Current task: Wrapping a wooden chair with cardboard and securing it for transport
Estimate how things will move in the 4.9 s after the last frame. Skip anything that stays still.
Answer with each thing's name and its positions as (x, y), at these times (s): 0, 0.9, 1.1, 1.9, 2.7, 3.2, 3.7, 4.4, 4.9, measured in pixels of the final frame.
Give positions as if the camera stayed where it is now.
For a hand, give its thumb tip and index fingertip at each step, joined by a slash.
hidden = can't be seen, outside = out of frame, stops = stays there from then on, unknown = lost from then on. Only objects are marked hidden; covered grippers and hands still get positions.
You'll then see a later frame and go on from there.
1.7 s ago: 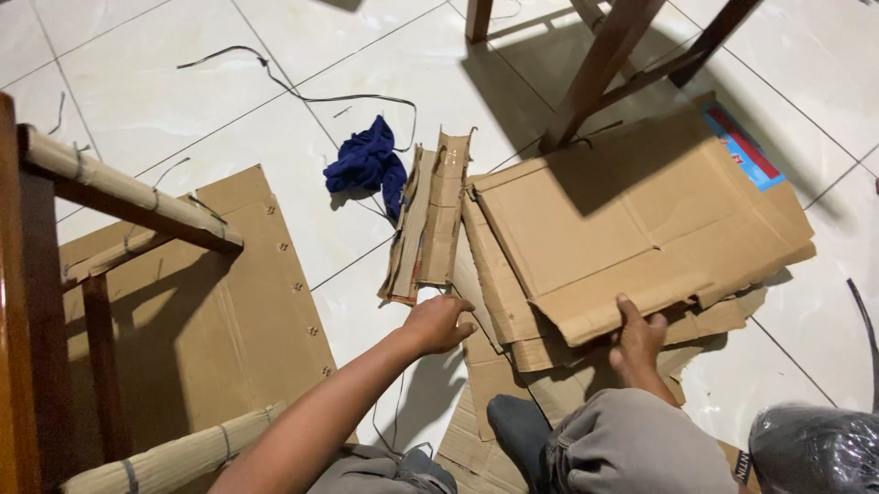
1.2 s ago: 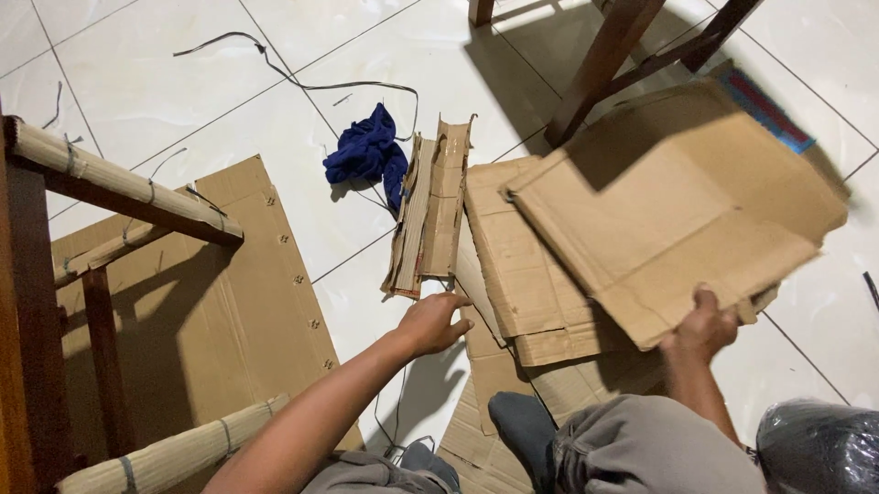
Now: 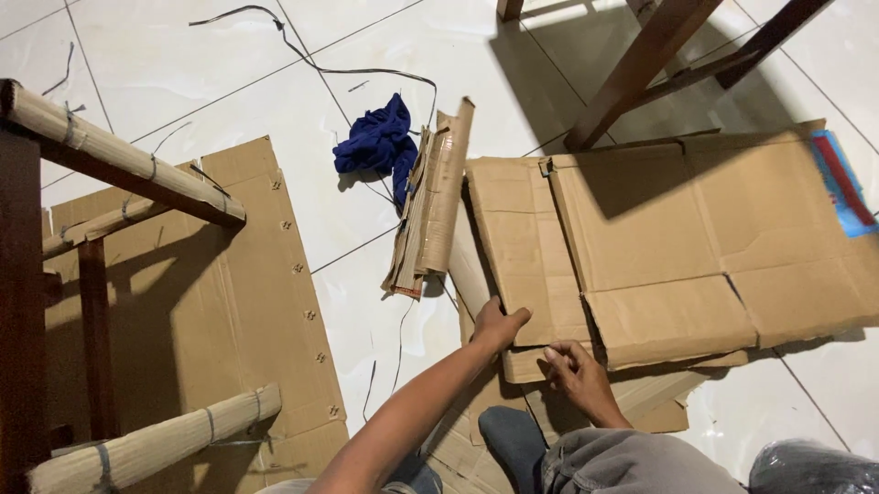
creased plain cardboard sheet: (533, 261) (340, 239) (249, 235) outside outside outside outside outside outside
left hand: (525, 315)/(510, 310) (280, 325)/(279, 304) (230, 349)/(231, 313) outside outside outside outside outside outside
right hand: (550, 356)/(548, 354) (517, 292)/(530, 278) (480, 245)/(503, 232) (370, 177)/(366, 182) (257, 468)/(258, 480) (237, 349)/(253, 271) (213, 443)/(245, 376) outside/(147, 478) outside/(165, 453)

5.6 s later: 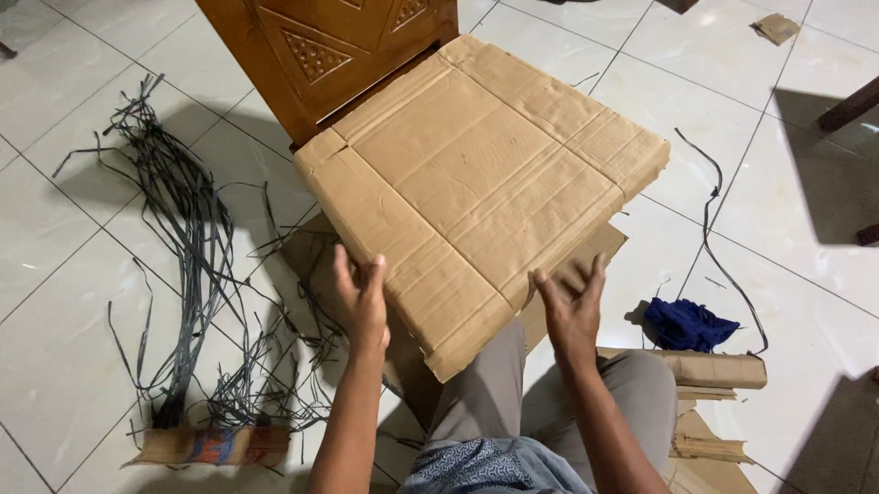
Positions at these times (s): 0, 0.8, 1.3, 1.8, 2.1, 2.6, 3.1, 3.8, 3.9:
creased plain cardboard sheet: (474, 185) (471, 168) (471, 155) (469, 149) (473, 142) (474, 148) (488, 154) (489, 161) (483, 167)
left hand: (386, 257)/(341, 246) (391, 233)/(345, 229) (376, 221)/(337, 220) (377, 224)/(349, 233) (489, 292)/(427, 258) (473, 277)/(470, 261) (451, 291)/(459, 272) (448, 298)/(441, 279) (444, 298)/(437, 279)
right hand: (535, 271)/(603, 253) (562, 194)/(597, 204) (562, 183)/(569, 194) (563, 182)/(574, 191) (568, 182)/(577, 187) (571, 172)/(574, 186) (573, 192)/(577, 210) (550, 253)/(536, 289) (513, 286)/(510, 315)

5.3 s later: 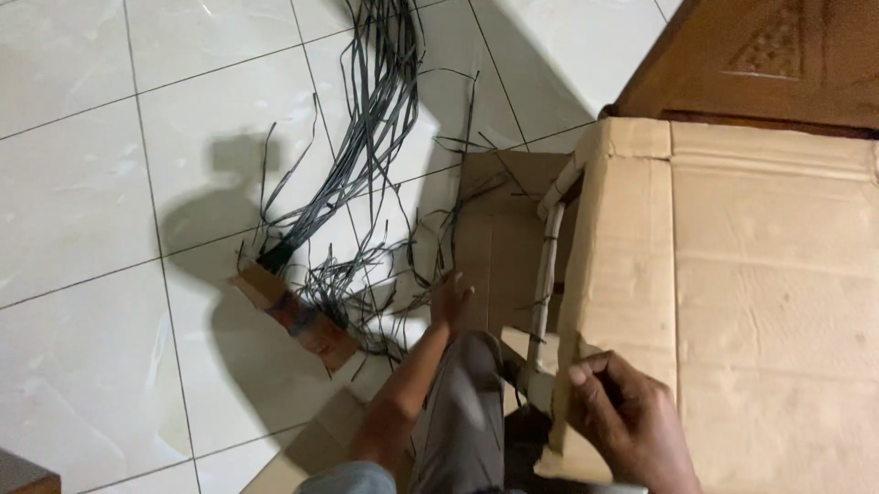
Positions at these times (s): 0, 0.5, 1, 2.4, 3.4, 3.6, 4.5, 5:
creased plain cardboard sheet: (742, 302) (749, 314) (756, 325) (874, 349) stops
black plastic strap: hidden (470, 196) (458, 203) outside outside outside outside outside
left hand: (472, 286)/(461, 271) (483, 239)/(469, 223) (460, 221)/(462, 214) outside outside (661, 482)/(664, 469) (553, 374)/(565, 364) outside

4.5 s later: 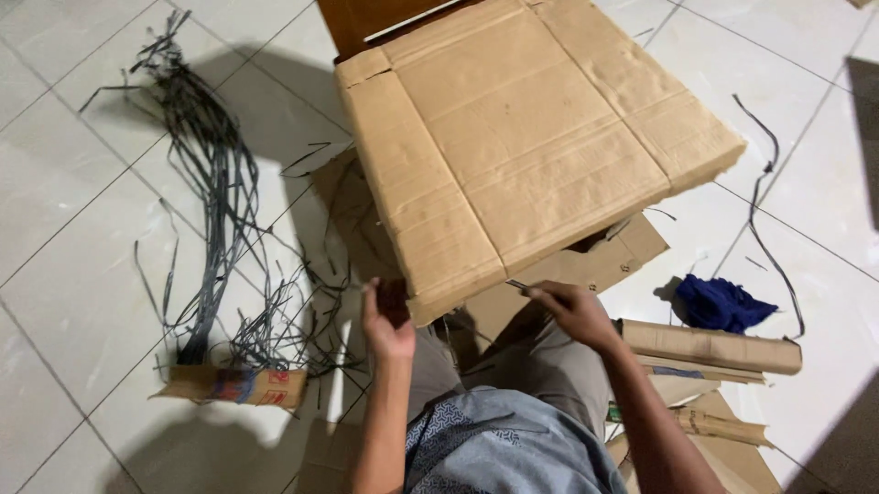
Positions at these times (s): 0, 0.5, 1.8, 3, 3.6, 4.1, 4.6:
creased plain cardboard sheet: (529, 144) (529, 144) (529, 144) (529, 144) (529, 144) (533, 148) (537, 127)
carved wooden chair: (385, 19) (385, 19) (385, 19) (385, 19) (385, 19) outside outside
black plastic strap: (519, 285) (640, 270) (561, 263) (743, 122) (757, 59) (749, 75) (741, 79)
left hand: (368, 285)/(377, 274) (484, 380)/(493, 377) (632, 199)/(620, 200) (618, 253)/(618, 256) (397, 364)/(420, 383) (463, 266)/(444, 259) (408, 219)/(374, 234)
right hand: (534, 294)/(529, 295) (806, 283)/(786, 280) (708, 189)/(703, 198) (726, 151)/(706, 152) (738, 89)/(730, 97) (716, 108)/(711, 109) (722, 104)/(712, 108)

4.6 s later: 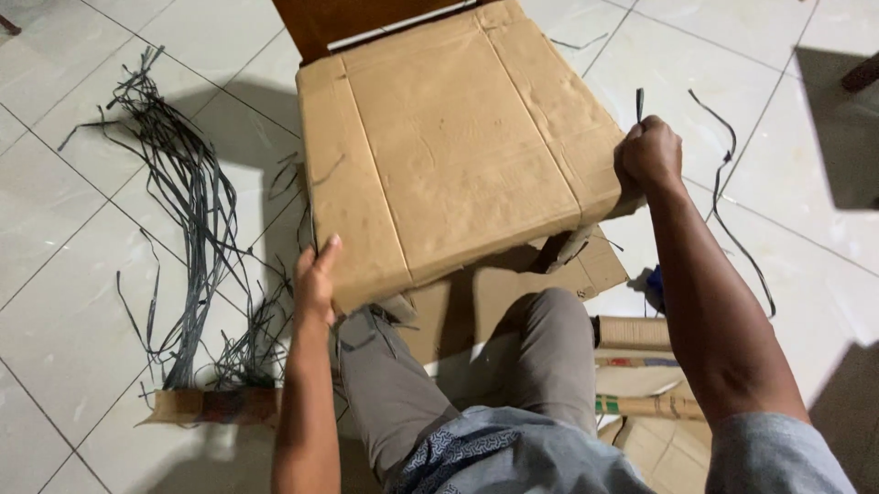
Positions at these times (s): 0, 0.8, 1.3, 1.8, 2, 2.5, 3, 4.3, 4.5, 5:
creased plain cardboard sheet: (460, 151) (462, 171) (486, 178) stops
carved wooden chair: (378, 21) (449, 22) (470, 1) stops
black plastic strap: (639, 110) (652, 177) (660, 185) (393, 229) (397, 226) (399, 224) (659, 167) (385, 111) (424, 114) (434, 119)
left hand: (331, 238)/(309, 251) (317, 224)/(321, 224) (245, 171)/(264, 173) (564, 213)/(570, 220) (581, 200)/(586, 204) (580, 196)/(587, 194) (402, 94)/(403, 97) (511, 49)/(516, 49) (577, 77)/(585, 80) (592, 102)/(599, 106)
right hand: (636, 130)/(632, 133) (645, 200)/(638, 208) (649, 203)/(641, 216) (661, 209)/(659, 214) (667, 210)/(668, 210) (655, 221)/(663, 222) (633, 186)/(636, 190) (654, 96)/(655, 94) (652, 99)/(651, 97) (629, 101)/(630, 99)

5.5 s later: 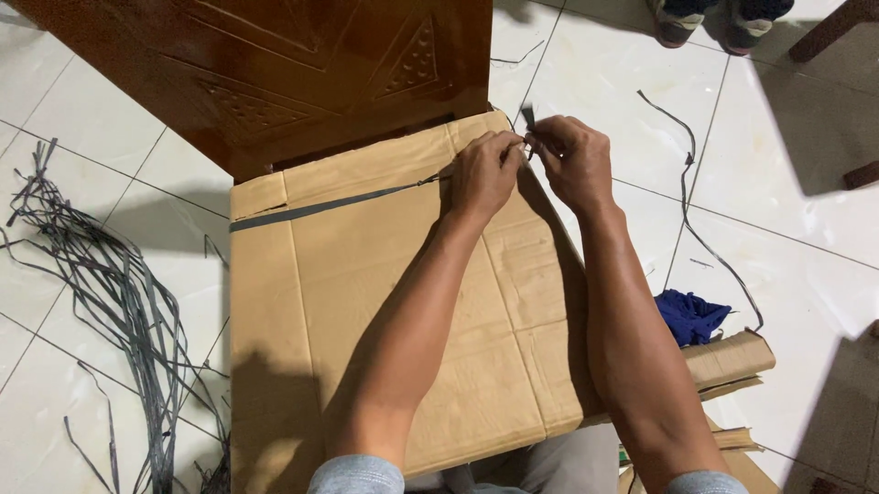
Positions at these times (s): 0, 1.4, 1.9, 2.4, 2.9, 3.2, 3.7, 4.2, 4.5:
left hand: (517, 151)/(521, 150) (509, 146)/(508, 141) (502, 152)/(497, 149) (523, 133)/(524, 136) (531, 168)/(535, 147) (531, 160)/(524, 158) (525, 157)/(518, 156) (527, 152)/(521, 157) (529, 153)/(521, 123)
right hand: (532, 140)/(532, 133) (528, 137)/(532, 145) (534, 156)/(544, 166) (533, 167)/(542, 172) (537, 165)/(545, 174) (541, 159)/(546, 171) (554, 152)/(554, 170) (534, 158)/(542, 164) (539, 164)/(543, 158)

